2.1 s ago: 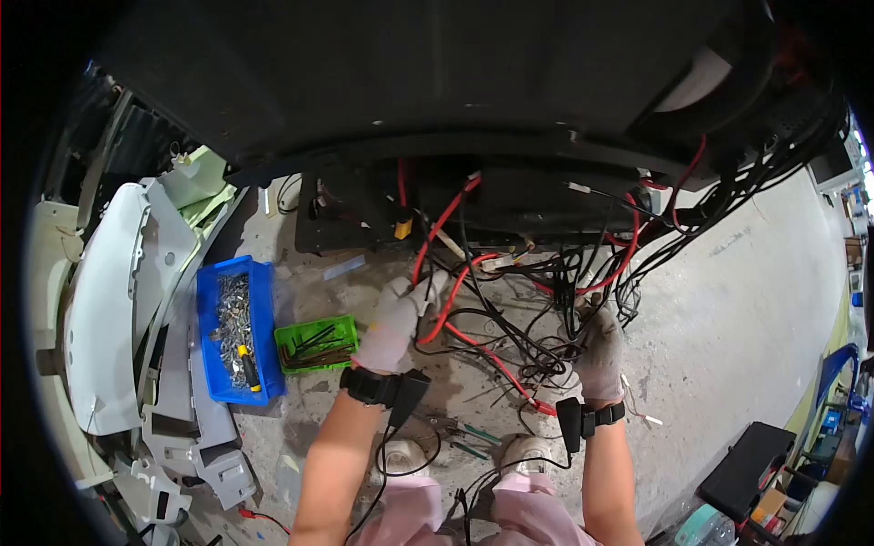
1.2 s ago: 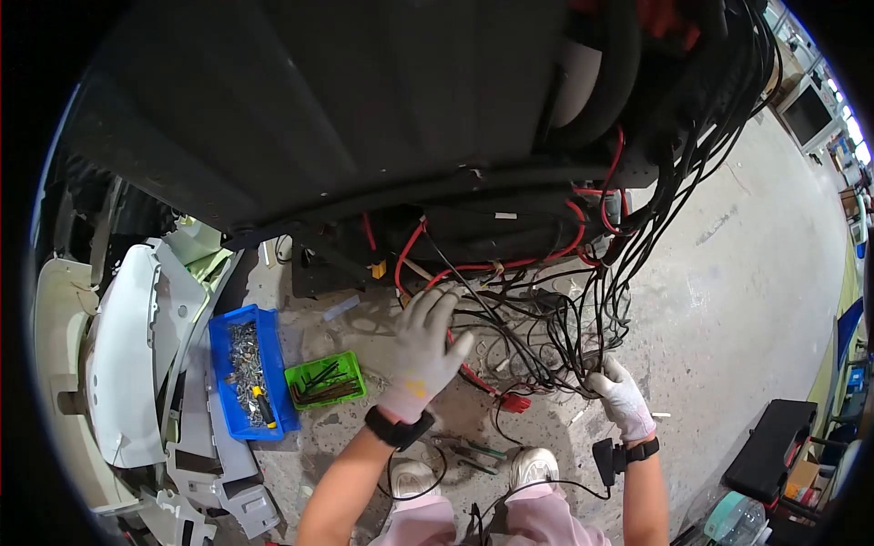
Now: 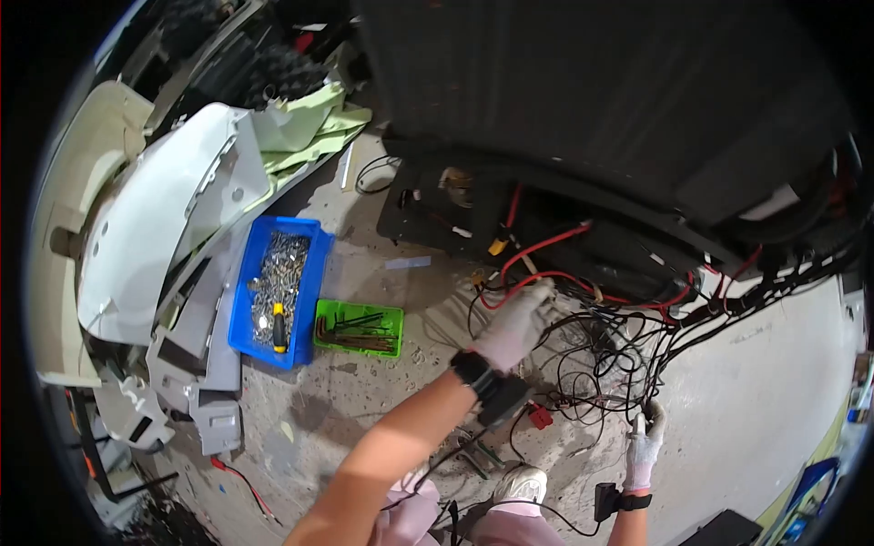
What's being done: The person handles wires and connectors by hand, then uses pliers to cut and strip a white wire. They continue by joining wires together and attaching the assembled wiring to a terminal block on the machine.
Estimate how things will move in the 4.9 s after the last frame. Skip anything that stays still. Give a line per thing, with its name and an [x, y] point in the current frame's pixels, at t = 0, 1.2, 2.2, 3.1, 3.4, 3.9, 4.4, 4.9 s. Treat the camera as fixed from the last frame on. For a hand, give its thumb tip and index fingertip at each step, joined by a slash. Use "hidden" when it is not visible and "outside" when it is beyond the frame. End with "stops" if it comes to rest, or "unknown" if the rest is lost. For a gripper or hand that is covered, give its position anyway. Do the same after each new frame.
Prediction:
tangled black wire bundle: [615, 358] [551, 337] [570, 341] [588, 330] [593, 328] [597, 324] [598, 324] [613, 340]
thick white cable with connector: [529, 265] [529, 265] [529, 265] [532, 283] [542, 282] [546, 283] [548, 281] [539, 280]
left hand: [543, 285]/[552, 284] [524, 317]/[529, 305] [502, 346]/[512, 365] [523, 289]/[521, 283] [538, 284]/[540, 297] [543, 286]/[541, 292] [541, 274]/[545, 287] [535, 289]/[542, 295]
right hand: [641, 417]/[651, 402] [529, 305]/[534, 266] [535, 332]/[533, 315] [543, 308]/[534, 305] [547, 305]/[537, 306] [545, 298]/[538, 299] [546, 299]/[538, 303] [559, 349]/[560, 340]

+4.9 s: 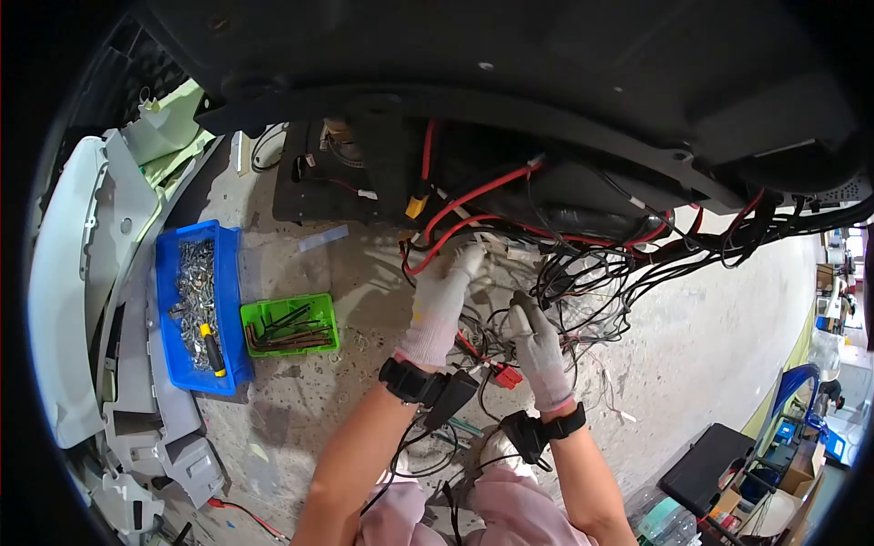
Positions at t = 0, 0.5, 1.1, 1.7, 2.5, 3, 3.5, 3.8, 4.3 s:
tangled black wire bundle: [578, 289] [598, 297] [591, 291] [589, 291] [587, 287] [598, 278] [587, 293] [580, 286] [580, 286]
thick red cable with plugs: [425, 259] [425, 259] [425, 259] [425, 259] [425, 286] [425, 275] stops
thick white cable with connector: [478, 236] [460, 235] [456, 232] [460, 230] [452, 226] [456, 230] [430, 240] [430, 240] [448, 245]
left hand: [475, 249]/[484, 252] [485, 258]/[483, 265] [497, 260]/[482, 267] [502, 258]/[493, 267] [498, 251]/[486, 258] [496, 252]/[498, 260] [442, 304]/[439, 306] [353, 205]/[356, 197] [397, 160]/[387, 152]
right hand: [515, 309]/[514, 296] [516, 283]/[529, 266] [523, 255]/[511, 268] [525, 259]/[517, 270] [515, 257]/[503, 262] [524, 246]/[512, 271] [551, 270]/[544, 272] [501, 291]/[501, 300] [455, 258]/[479, 239]

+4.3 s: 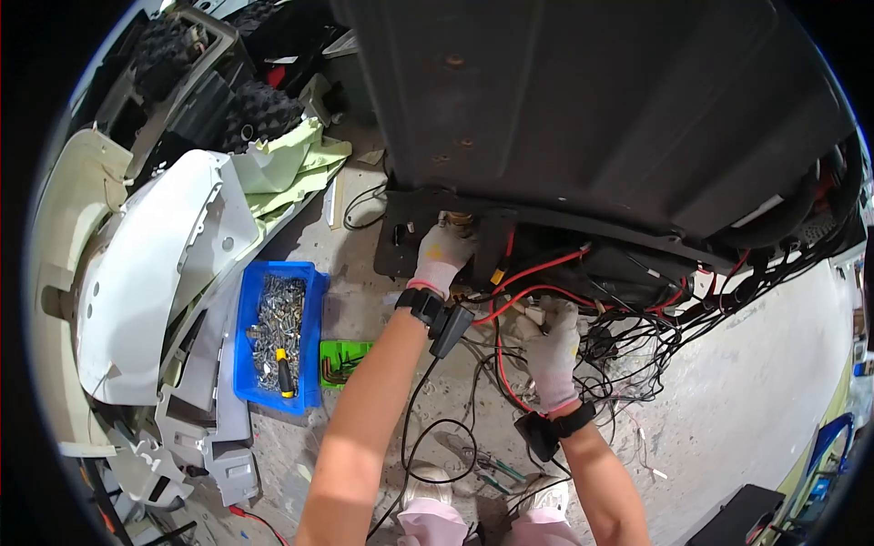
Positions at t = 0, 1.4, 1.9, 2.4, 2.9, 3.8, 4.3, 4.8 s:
thick white cable with connector: [519, 307] [396, 246] [381, 240] stops
thin red wire with white connector: hidden [463, 257] [390, 252] [391, 276] [393, 275] [413, 282] stops
left hand: [479, 239]/[470, 230] [445, 266]/[452, 254] [373, 252]/[375, 250] [378, 278]/[383, 269] [380, 278]/[387, 269] [401, 285]/[407, 277] [410, 296]/[410, 288] [402, 291]/[408, 282]
right hand: [524, 317]/[542, 304] [517, 334]/[516, 320] [466, 310]/[456, 292] [404, 273]/[404, 270] [397, 275]/[402, 280] [417, 286]/[423, 289] [425, 292]/[430, 293] [423, 295]/[424, 285]

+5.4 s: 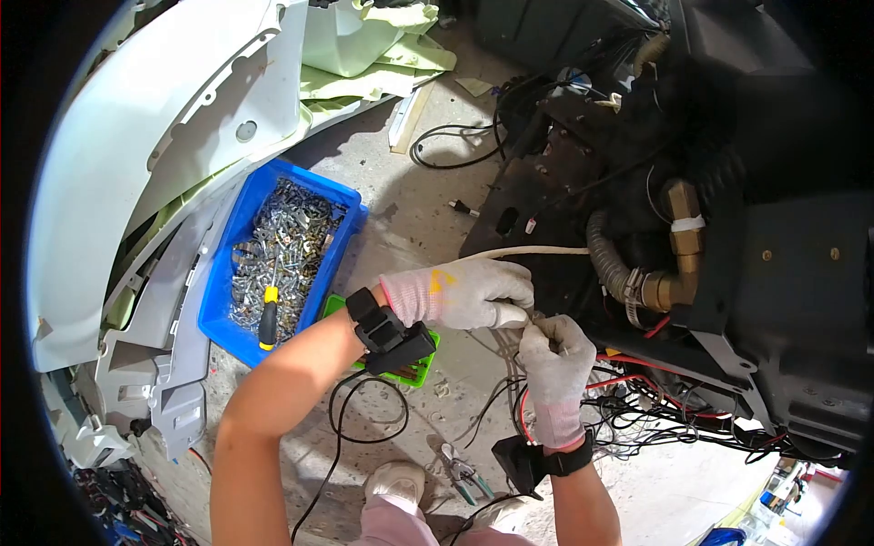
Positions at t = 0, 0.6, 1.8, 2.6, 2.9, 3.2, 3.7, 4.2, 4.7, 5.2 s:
left hand: [520, 324]/[519, 313] [487, 293]/[486, 279] [529, 308]/[548, 315] [520, 316]/[543, 321] [518, 318]/[542, 320] [519, 316]/[542, 316] [518, 313]/[541, 312] [518, 310]/[540, 309] [522, 310]/[538, 311] [537, 308]/[544, 317]
right hand: [529, 332]/[528, 324] [552, 318]/[552, 332] [545, 333]/[535, 328] [536, 354]/[530, 349] [533, 354]/[530, 346] [533, 345]/[529, 342] [532, 338]/[526, 330] [536, 328]/[529, 328] [535, 328]/[531, 337] [545, 334]/[538, 338]

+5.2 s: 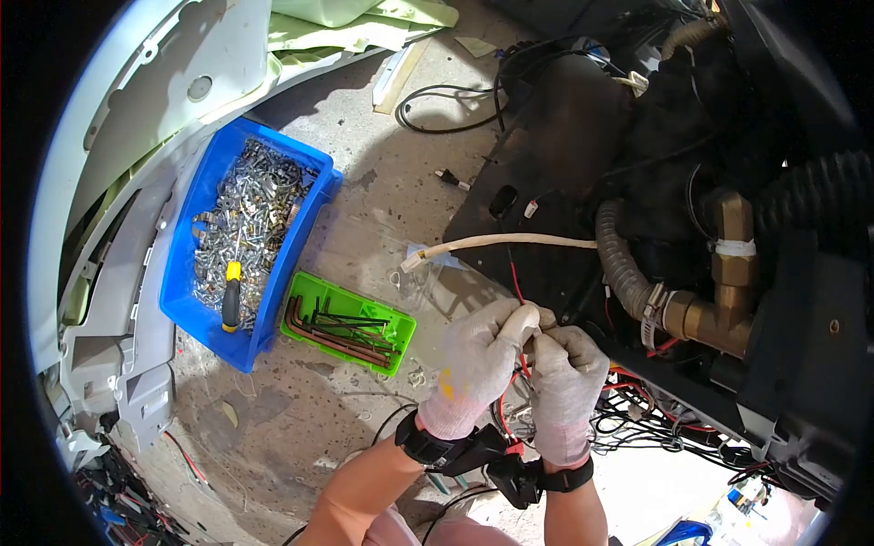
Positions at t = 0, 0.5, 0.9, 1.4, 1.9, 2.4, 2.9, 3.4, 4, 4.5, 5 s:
left hand: [533, 312]/[540, 322] [520, 309]/[536, 316] [512, 311]/[530, 323] [507, 306]/[526, 326] [497, 310]/[528, 303] [515, 313]/[533, 312] [509, 307]/[533, 317] [530, 315]/[538, 330] [523, 316]/[539, 313] [520, 315]/[536, 313] [517, 313]/[536, 314]
right hand: [539, 340]/[530, 343] [538, 355]/[525, 345] [533, 360]/[526, 343] [526, 358]/[529, 336] [536, 343]/[540, 319] [532, 350]/[535, 340] [532, 349]/[533, 359] [547, 342]/[537, 349] [543, 338]/[526, 333] [535, 340]/[517, 326] [532, 331]/[528, 341]

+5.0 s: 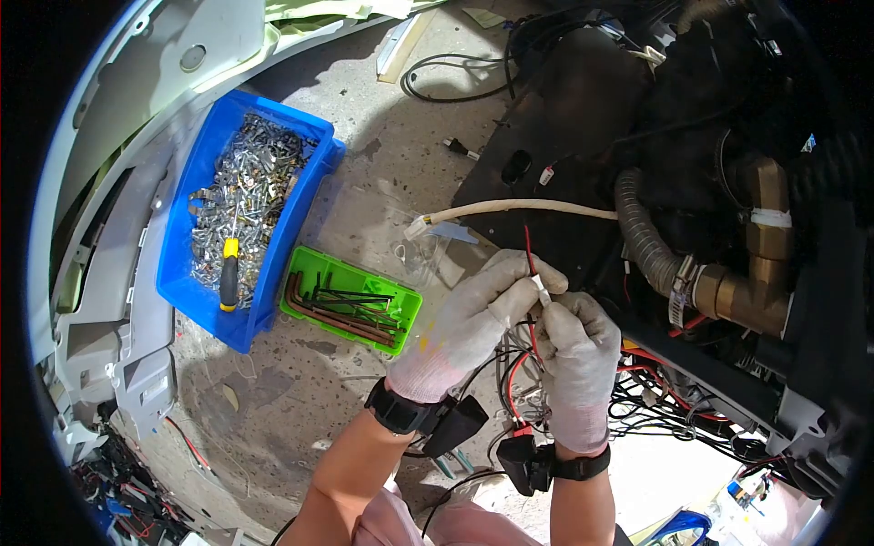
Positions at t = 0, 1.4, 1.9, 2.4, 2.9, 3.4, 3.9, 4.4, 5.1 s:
thin red wire with white connector: [541, 289] [567, 240] [566, 282] [494, 263] [490, 291] [502, 281] [529, 275] [533, 291] [533, 291]
green-handled cutting pliers: [451, 460] [451, 460] [451, 460] [450, 459] [461, 467] [519, 470] [507, 477] [518, 451] [497, 412]
left hand: [533, 286]/[553, 287] [443, 236]/[447, 214] [516, 279]/[518, 267] [465, 245]/[471, 242] [462, 269]/[470, 270] [477, 266]/[478, 262] [499, 243]/[500, 247] [516, 379]/[501, 356] [489, 341]/[489, 341]
right hand: [548, 306]/[544, 317] [571, 274]/[570, 253] [573, 421]/[575, 399] [437, 479]/[461, 437] [446, 468]/[449, 444] [493, 479]/[488, 450] [486, 474]/[474, 453] [500, 452]/[492, 428] [469, 457]/[493, 384]

